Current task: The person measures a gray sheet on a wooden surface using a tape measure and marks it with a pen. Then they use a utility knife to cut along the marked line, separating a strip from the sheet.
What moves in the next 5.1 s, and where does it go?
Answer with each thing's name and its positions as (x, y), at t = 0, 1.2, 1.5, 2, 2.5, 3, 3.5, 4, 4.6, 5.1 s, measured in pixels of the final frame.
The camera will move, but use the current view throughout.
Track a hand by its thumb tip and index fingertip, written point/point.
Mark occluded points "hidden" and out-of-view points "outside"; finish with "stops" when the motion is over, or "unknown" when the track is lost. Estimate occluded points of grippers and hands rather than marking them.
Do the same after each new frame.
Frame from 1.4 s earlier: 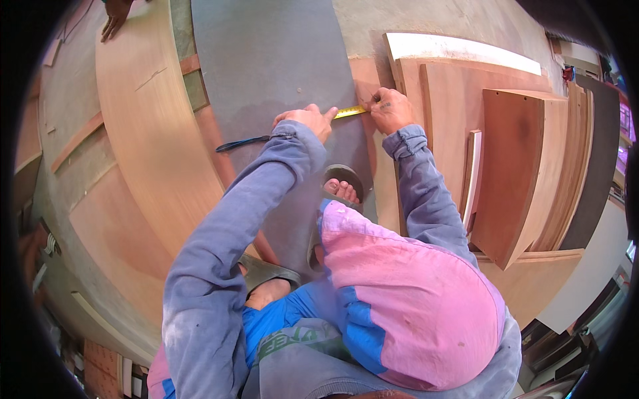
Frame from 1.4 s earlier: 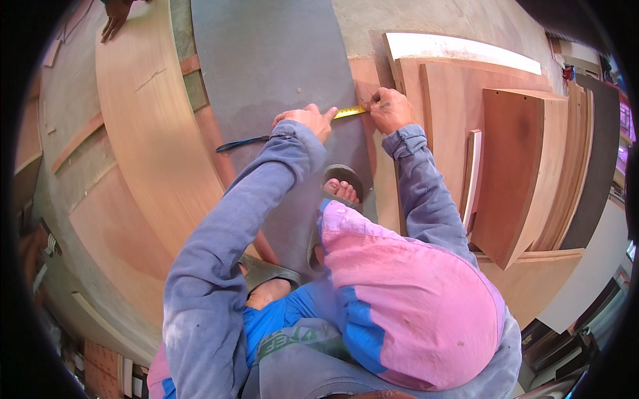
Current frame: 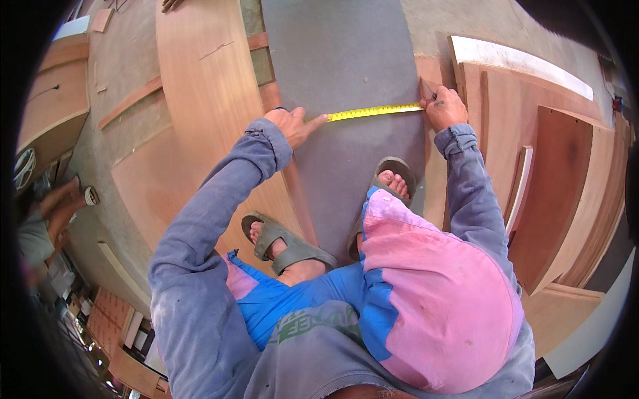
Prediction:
yellow and black utility knife: (433, 97) (420, 101) (412, 102) (413, 101) (410, 99) hidden hidden hidden (410, 102) (409, 101)
right hand: (423, 102)/(435, 93) (422, 108)/(421, 101) (417, 107)/(416, 101) (422, 104)/(417, 103) (421, 103)/(415, 102) (422, 104)/(417, 103) (421, 103)/(418, 102) (404, 55)/(406, 53) (417, 107)/(418, 106) (416, 106)/(417, 106)

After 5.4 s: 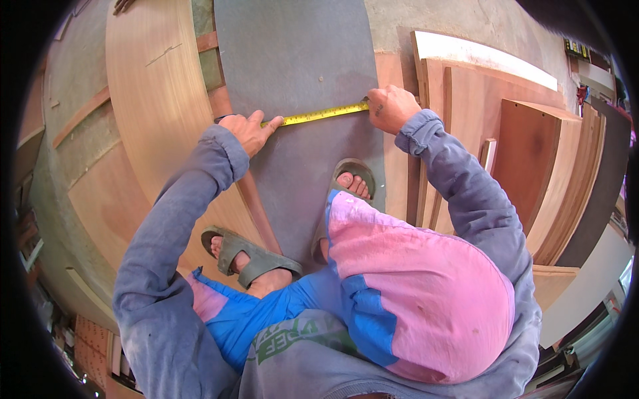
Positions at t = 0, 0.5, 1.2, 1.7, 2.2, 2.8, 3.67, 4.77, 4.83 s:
yellow and black utility knife: (366, 99) (353, 101) (355, 107) (355, 104) (353, 103) (348, 70) (350, 100) (354, 106) (352, 106)
right hand: (375, 104)/(378, 103) (356, 102)/(358, 101) (360, 108)/(360, 108) (360, 106)/(360, 105) (359, 105)/(360, 105) (354, 75)/(358, 77) (362, 97)/(364, 98) (357, 110)/(355, 107) (355, 114)/(352, 107)

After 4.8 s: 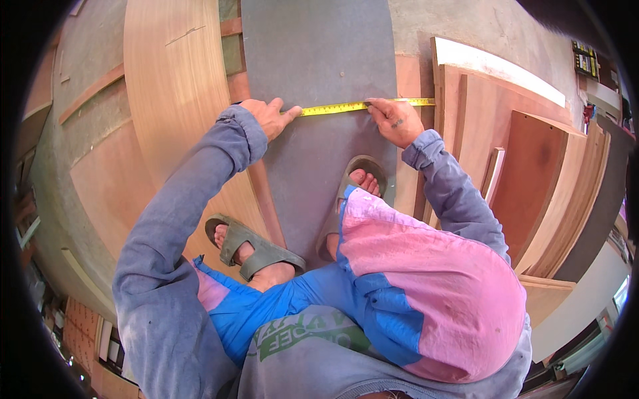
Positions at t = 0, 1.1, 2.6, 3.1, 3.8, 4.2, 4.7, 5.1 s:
yellow and black utility knife: (369, 103) (353, 100) (355, 100) (351, 98) (352, 99) (396, 46) (370, 104) (371, 97)
right hand: (371, 111)/(369, 104) (358, 102)/(358, 103) (355, 104)/(360, 108) (356, 101)/(355, 104) (356, 104)/(355, 106) (397, 53)/(399, 57) (372, 109)/(380, 113) (373, 101)/(377, 103)

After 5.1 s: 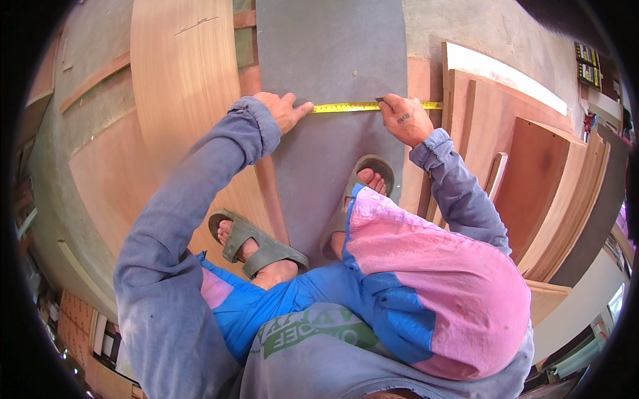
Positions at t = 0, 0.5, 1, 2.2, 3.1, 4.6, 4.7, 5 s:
yellow and black utility knife: (381, 100) (378, 100) (373, 101) (356, 110) (372, 112) (355, 121) stops
right hand: (383, 104)/(386, 106) (380, 104)/(384, 108) (374, 105)/(379, 110) (358, 115)/(358, 110) (376, 116)/(373, 113) (362, 124)/(350, 114) (362, 124)/(349, 114) (356, 122)/(345, 112)

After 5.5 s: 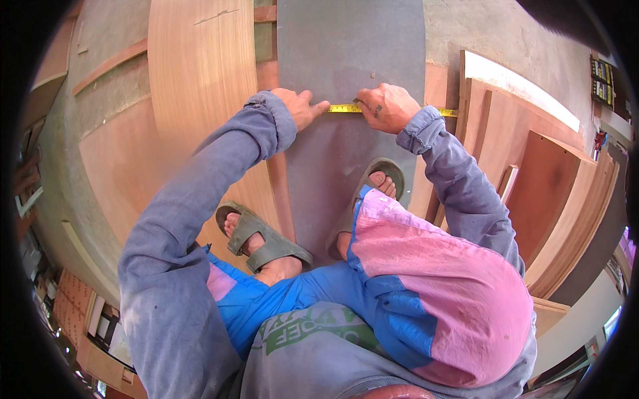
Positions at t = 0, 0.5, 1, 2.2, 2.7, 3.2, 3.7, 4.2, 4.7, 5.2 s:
yellow tape measure: (343, 108) (344, 108) (344, 109) (345, 108) (344, 109) (354, 109) (333, 118) (150, 190) (173, 215) (168, 229)
yellow and black utility knife: (359, 102) (358, 102) (358, 103) (362, 105) (359, 103) (424, 51) (430, 200) (412, 159) (413, 143) (393, 137)
left hand: (296, 115)/(324, 103) (296, 115)/(325, 103) (298, 115)/(325, 104) (301, 115)/(326, 103) (301, 114)/(326, 103) (299, 115)/(325, 103) (272, 125)/(297, 109) (139, 214)/(137, 198) (170, 230)/(165, 225) (172, 231)/(167, 227)
right hand: (365, 105)/(365, 105) (367, 106)/(368, 105) (368, 107)/(369, 105) (364, 108)/(369, 112) (363, 105)/(368, 108) (422, 61)/(427, 66) (447, 173)/(436, 172) (404, 178)/(417, 156) (410, 164)/(424, 133) (398, 165)/(402, 128)

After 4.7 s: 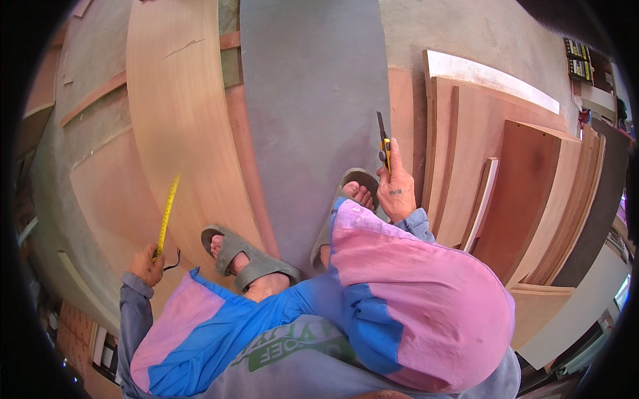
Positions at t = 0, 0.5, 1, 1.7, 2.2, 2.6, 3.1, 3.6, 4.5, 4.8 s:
yellow tape measure: (162, 241) (158, 255) (160, 263) hidden hidden hidden hidden hidden (156, 230) (146, 205)
yellow and black utility knife: (384, 150) (363, 146) (340, 146) (358, 146) (353, 142) (352, 126) (353, 135) (365, 107) (328, 94) (374, 128)
left hand: (160, 256)/(156, 251) (162, 256)/(157, 253) (167, 266)/(164, 264) (153, 199)/(147, 196) (152, 200)/(150, 196) (153, 200)/(152, 195) (154, 202)/(153, 197) (161, 206)/(151, 198) (156, 225)/(148, 228) (155, 203)/(139, 190)
right hand: (384, 171)/(395, 138) (371, 174)/(370, 137) (350, 172)/(346, 138) (361, 146)/(358, 155) (364, 133)/(353, 148) (363, 119)/(354, 138) (362, 122)/(354, 141) (368, 118)/(370, 121) (336, 112)/(331, 105) (375, 155)/(379, 149)

